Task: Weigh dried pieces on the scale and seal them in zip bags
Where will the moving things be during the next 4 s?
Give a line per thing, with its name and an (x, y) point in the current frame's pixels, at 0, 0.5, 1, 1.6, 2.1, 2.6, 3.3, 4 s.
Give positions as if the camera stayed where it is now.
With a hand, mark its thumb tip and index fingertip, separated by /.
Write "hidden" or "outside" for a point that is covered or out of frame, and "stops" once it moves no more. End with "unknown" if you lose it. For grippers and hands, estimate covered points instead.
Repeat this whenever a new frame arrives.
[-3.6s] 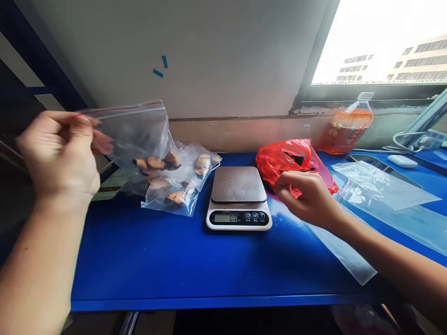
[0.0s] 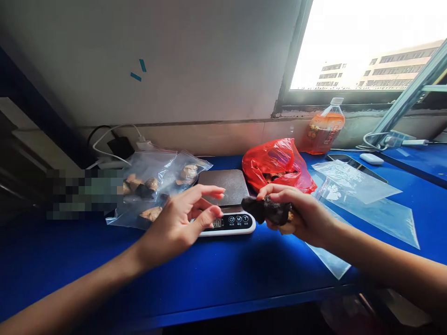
dark curled dried piece: (274, 212) (266, 234) (264, 237) (272, 225) (279, 192) (275, 193) (221, 183) (228, 183)
tan and black dried piece: (252, 207) (238, 227) (238, 222) (262, 201) (277, 175) (274, 177) (215, 165) (247, 184)
small tan and dark dried piece: (289, 223) (282, 242) (281, 242) hidden hidden hidden hidden hidden
left hand: (220, 206)/(222, 194) (236, 228)/(229, 237) (223, 223)/(228, 224) (230, 231)/(236, 213) (262, 268)/(259, 236) (245, 233)/(256, 226) (268, 259)/(269, 255) (226, 217)/(238, 217)
right hand: (271, 197)/(265, 200) (257, 221)/(251, 222) (248, 228)/(245, 223) (258, 209)/(259, 207) (272, 179)/(275, 177) (268, 181)/(271, 181) (222, 170)/(226, 173) (245, 191)/(264, 201)

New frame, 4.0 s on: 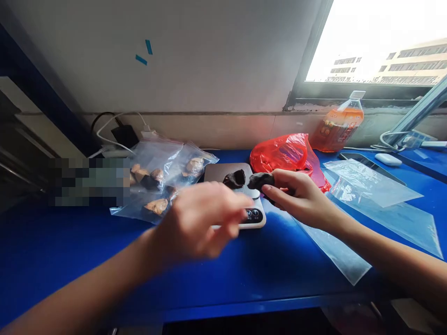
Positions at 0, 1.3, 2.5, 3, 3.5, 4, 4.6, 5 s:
tan and black dried piece: (260, 181) (212, 164) (224, 175) stops
brown curved dried piece: hidden (281, 209) (262, 215) (251, 193) (248, 205) (210, 177) (229, 186) hidden
small tan and dark dried piece: hidden hidden (278, 235) (287, 226) (285, 220) (283, 215) (267, 204) (263, 209)
left hand: (238, 215)/(252, 216) (205, 171)/(206, 169) (255, 221)/(260, 215) (235, 196)/(236, 201) (244, 210)/(247, 204) (203, 181)/(207, 177) (225, 188)/(226, 181) (251, 225)/(257, 208)
right hand: (257, 189)/(276, 199) (267, 193)/(264, 207) (255, 190)/(256, 212) (266, 187)/(261, 200) (254, 213)/(252, 215) (274, 216)/(264, 198) (257, 213)/(256, 194) (254, 219)/(251, 200)

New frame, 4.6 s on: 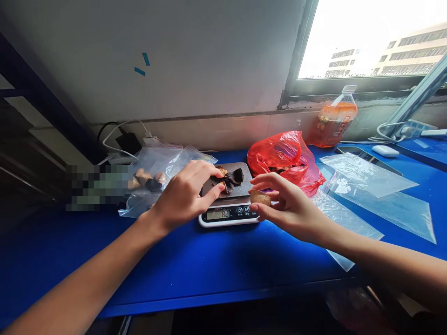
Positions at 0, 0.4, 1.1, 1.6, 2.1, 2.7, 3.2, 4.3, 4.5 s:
small tan and dark dried piece: (260, 198) (256, 203) (241, 197) (208, 159) (213, 164) (248, 215) (257, 200) stops
left hand: (221, 186)/(222, 179) (245, 217)/(250, 201) (248, 210)/(247, 190) (207, 162)/(201, 158) (216, 168)/(208, 164) (249, 210)/(250, 200) (174, 163)/(162, 163) (199, 177)/(197, 187) (216, 185)/(226, 182)
right hand: (250, 206)/(250, 190) (249, 212)/(245, 195) (252, 213)/(243, 200) (295, 211)/(283, 214) (295, 204)/(283, 223) (253, 223)/(244, 201) (257, 204)/(250, 195) (255, 202)/(249, 187) (254, 203)/(248, 190)

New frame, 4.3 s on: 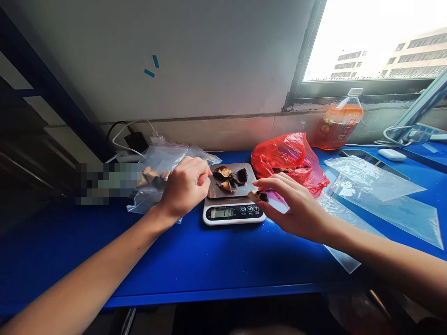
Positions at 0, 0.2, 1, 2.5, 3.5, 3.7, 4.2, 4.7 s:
brown curved dried piece: (226, 186) (228, 185) (217, 183) (241, 186) (231, 206) (231, 205) (231, 207) (234, 211)
small tan and dark dried piece: (259, 196) (259, 196) (260, 192) (246, 181) (244, 204) (244, 204) (245, 206) (248, 208)
left hand: (204, 176)/(203, 185) (221, 184)/(230, 181) (230, 176)/(220, 164) (250, 201)/(246, 183) (252, 212)/(250, 198) (252, 212)/(249, 198) (254, 215)/(252, 202) (256, 222)/(254, 208)
right hand: (259, 201)/(254, 187) (258, 202)/(253, 189) (261, 198)/(257, 184) (269, 189)/(268, 185) (284, 181)/(287, 185) (285, 174)/(288, 181) (282, 180)/(287, 187) (298, 186)/(303, 190)

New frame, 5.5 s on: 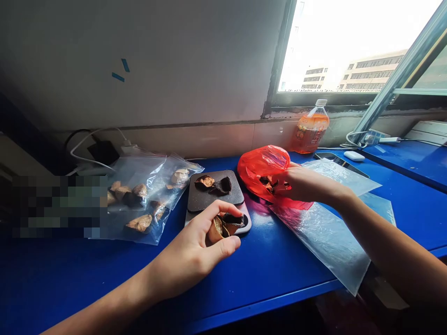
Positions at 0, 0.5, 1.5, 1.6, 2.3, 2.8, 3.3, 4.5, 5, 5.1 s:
brown curved dried piece: (217, 228) (216, 230) (217, 231) (217, 231) (218, 232) (218, 232) (217, 230) (169, 179) (177, 186) (177, 188)
small tan and dark dried piece: (232, 223) (230, 223) (231, 224) (231, 224) (232, 224) (232, 225) (232, 223) (174, 170) (190, 173) (189, 174)
long tan dried piece: hidden hidden hidden hidden hidden hidden (267, 180) (218, 198) stops
left hand: (239, 240)/(237, 222) (240, 238)/(237, 222) (241, 239)/(238, 223) (241, 239)/(238, 224) (242, 241)/(239, 225) (243, 240)/(242, 225) (241, 237)/(241, 222) (190, 180)/(185, 168) (203, 189)/(195, 166) (202, 188)/(195, 166)
right hand: (280, 188)/(284, 193) (285, 190)/(286, 194) (276, 191)/(278, 196) (274, 191)/(275, 195) (269, 193)/(272, 195) (271, 192)/(277, 198) (283, 188)/(285, 198) (235, 202)/(229, 192) (238, 200)/(236, 198) (237, 200)/(236, 199)

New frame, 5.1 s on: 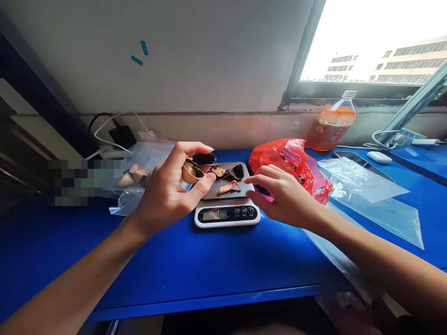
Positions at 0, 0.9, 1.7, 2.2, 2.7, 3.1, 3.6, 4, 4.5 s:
brown curved dried piece: (191, 172) (265, 166) hidden hidden hidden hidden hidden hidden hidden
small tan and dark dried piece: (203, 159) (275, 165) hidden hidden hidden hidden hidden hidden hidden
empty clear zip bag: (362, 181) (362, 181) (362, 181) (355, 183) (362, 175) (349, 161) (292, 247) (234, 284) (253, 273)
left hand: (215, 174)/(210, 151) (230, 184)/(216, 152) (243, 235)/(246, 240) (244, 248)/(249, 255) (250, 267)/(242, 283) (251, 253)/(258, 258) (235, 217)/(248, 193) (246, 232)/(241, 231) (240, 226)/(255, 203)
right hand: (248, 190)/(246, 189) (269, 178)/(262, 169) (292, 157)/(286, 147) (328, 149)/(337, 147) (319, 161)/(322, 159) (344, 133)/(342, 131) (334, 227)/(339, 238) (249, 228)/(251, 236) (250, 218)/(255, 223)

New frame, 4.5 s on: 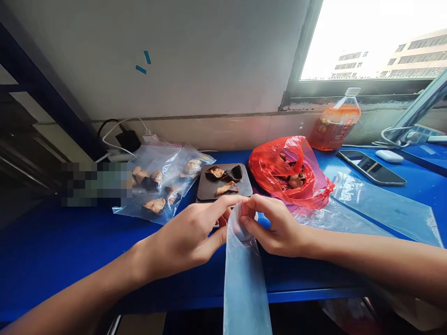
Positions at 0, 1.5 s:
empty clear zip bag: (244, 274) (231, 277)
left hand: (234, 226)/(249, 205) (235, 227)/(235, 225)

